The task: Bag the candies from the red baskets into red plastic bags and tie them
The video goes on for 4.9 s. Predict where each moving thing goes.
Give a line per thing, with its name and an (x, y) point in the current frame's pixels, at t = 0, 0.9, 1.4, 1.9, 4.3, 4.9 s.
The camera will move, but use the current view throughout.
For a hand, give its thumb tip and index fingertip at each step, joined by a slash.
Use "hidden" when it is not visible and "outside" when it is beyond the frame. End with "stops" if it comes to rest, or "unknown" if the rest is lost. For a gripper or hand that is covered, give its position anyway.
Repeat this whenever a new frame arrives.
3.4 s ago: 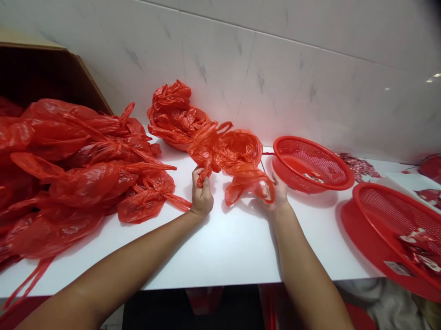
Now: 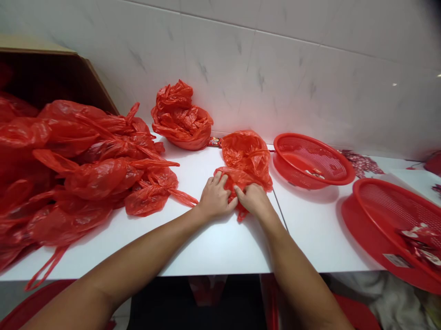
red plastic bag: (236, 186) (235, 199) (244, 202) (247, 204) (240, 217) (233, 224)
large red mesh basket: (400, 229) (400, 229) (400, 229) (430, 240) (425, 237) (425, 237)
bunch of wrapped candies: (421, 242) (421, 242) (421, 242) (421, 242) (421, 242) (236, 204)
left hand: (236, 196)/(230, 196) (235, 200)/(243, 200) (233, 207)/(237, 187) (236, 208)/(240, 188) (227, 183)/(227, 184) (218, 130)/(213, 134)
right hand: (238, 187)/(242, 197) (240, 216)/(229, 193) (314, 164)/(317, 170) outside/(437, 276) unknown

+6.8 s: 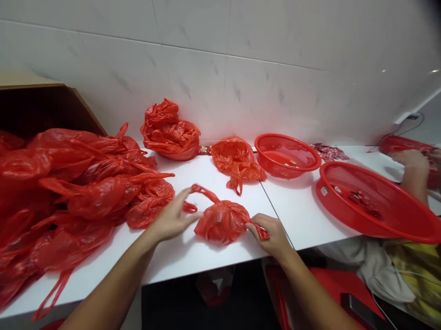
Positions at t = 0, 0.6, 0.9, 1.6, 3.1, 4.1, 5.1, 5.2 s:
red plastic bag: (222, 222) (161, 157) stops
red plastic bag: (245, 174) (246, 178) (246, 197) (238, 194) (254, 218) (232, 219) (235, 208) (234, 209)
large red mesh basket: (376, 202) (376, 202) (376, 202) (376, 202) hidden (245, 156) (374, 197) (370, 195)
bunch of wrapped candies: (364, 203) (364, 203) (364, 203) (364, 203) (364, 203) (232, 188) (217, 206) (217, 206)
left hand: (203, 214)/(201, 194) (210, 190)/(204, 160) (238, 224)/(240, 199) (238, 228)/(254, 221) (252, 228)/(255, 222) (203, 218)/(206, 222) (202, 205)/(201, 197) (201, 200)/(197, 191)
right hand: (247, 226)/(249, 232) (237, 195)/(237, 196) (236, 228)/(225, 216) (262, 217)/(250, 193) unknown

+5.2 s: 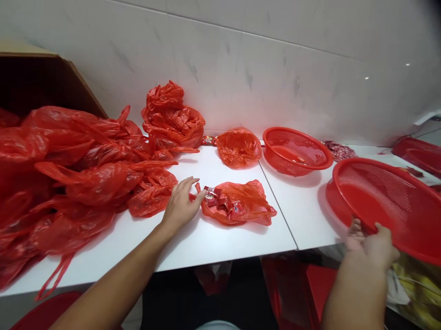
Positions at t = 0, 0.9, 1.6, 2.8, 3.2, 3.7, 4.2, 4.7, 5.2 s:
red plastic bag: (238, 204) (237, 208) (240, 190) (225, 178) (225, 180) (224, 177) (221, 179) (221, 173) (208, 167)
large red mesh basket: (390, 200) (346, 187) stops
left hand: (203, 192)/(199, 183) (200, 183)/(204, 180) (205, 141)/(200, 130) (221, 140)/(225, 135) (219, 145)/(221, 146) (223, 153)/(221, 145) (224, 150)/(233, 137) (211, 140)/(211, 147) (211, 132)/(214, 140)

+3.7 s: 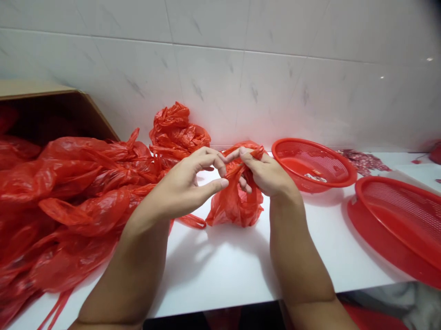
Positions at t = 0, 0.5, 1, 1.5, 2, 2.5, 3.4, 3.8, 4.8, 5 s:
red plastic bag: (234, 199) (230, 201) (231, 194) (217, 188) (267, 174) (18, 236) stops
red plastic bag: hidden hidden hidden hidden hidden hidden (243, 165) (252, 178) (265, 158) (325, 109)
bundle of red plastic bags: (245, 148) (245, 148) (245, 148) (245, 148) (245, 148) (245, 148) (245, 148) (249, 178) (244, 154) (273, 178)
left hand: (231, 184)/(229, 175) (232, 178)/(242, 161) (218, 167)/(218, 172) (218, 159)/(221, 166) (260, 274)/(275, 250) (248, 268)/(261, 239) (225, 201)/(226, 189) (234, 207)/(235, 196) (240, 221)/(242, 209) (241, 222)/(242, 208)
right hand: (238, 148)/(230, 168) (241, 170)/(231, 167) (229, 164)/(222, 163) (230, 188)/(233, 200) (262, 167)/(268, 181) (221, 187)/(215, 175) unknown

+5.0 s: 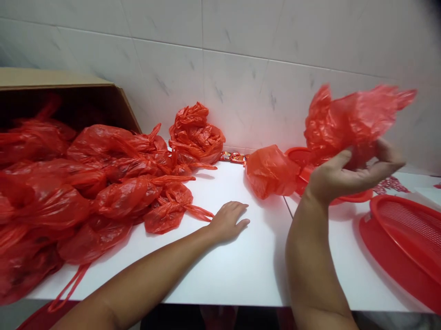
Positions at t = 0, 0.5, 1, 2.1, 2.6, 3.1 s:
red plastic bag: (351, 119) (237, 194) (243, 197) (248, 195) (250, 199) (252, 214)
left hand: (248, 222)/(250, 209) (223, 189)/(237, 189) (228, 189)/(236, 189) (241, 215)/(246, 222) (242, 218)/(241, 204) (230, 216)/(235, 200)
right hand: (345, 157)/(367, 140) (255, 191)/(251, 188) (260, 193)/(262, 185) (259, 206)/(265, 185) unknown

